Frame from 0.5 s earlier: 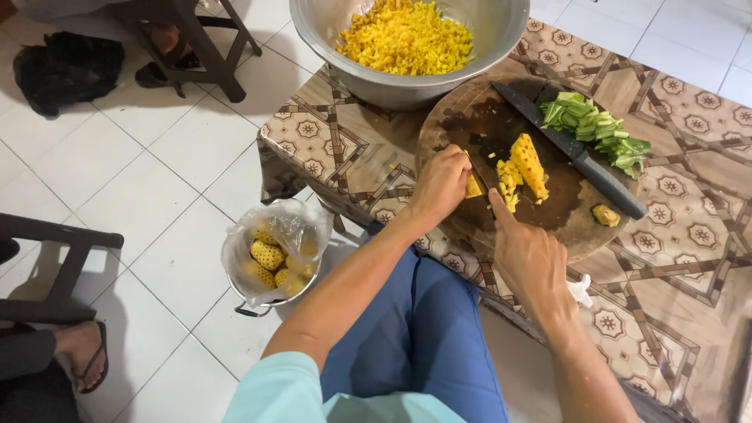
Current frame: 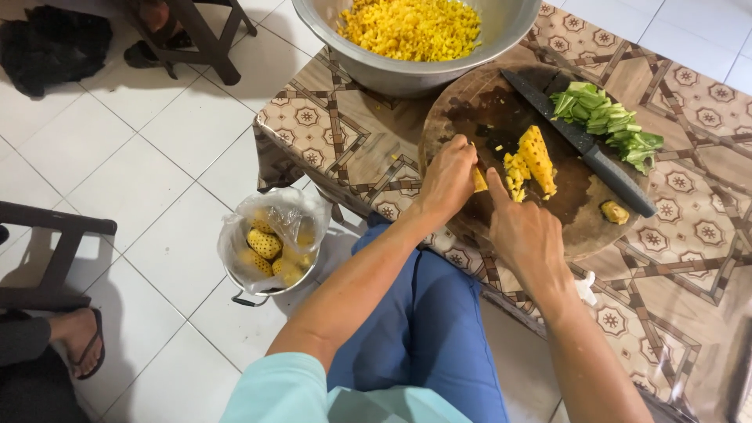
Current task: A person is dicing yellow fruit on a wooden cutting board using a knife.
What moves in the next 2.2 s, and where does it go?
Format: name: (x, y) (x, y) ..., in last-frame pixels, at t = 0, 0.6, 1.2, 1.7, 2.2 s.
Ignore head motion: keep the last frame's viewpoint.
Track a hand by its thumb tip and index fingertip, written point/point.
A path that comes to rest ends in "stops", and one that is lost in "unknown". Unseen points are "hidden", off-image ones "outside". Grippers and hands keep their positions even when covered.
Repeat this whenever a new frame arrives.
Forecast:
small kitchen knife: (486, 176) (484, 174) (493, 195) (532, 222) (534, 217)
small yellow pineapple slice: (477, 177) (477, 174) (477, 172) (480, 166) (487, 162)
left hand: (473, 167)/(470, 170) (468, 167)/(465, 173) (469, 169)/(465, 174) (471, 183)/(487, 164) (474, 156)/(487, 153)
right hand: (505, 209)/(492, 174) (501, 230)/(493, 185) (512, 257)/(505, 209) (560, 276)/(556, 230) (564, 270)/(550, 234)

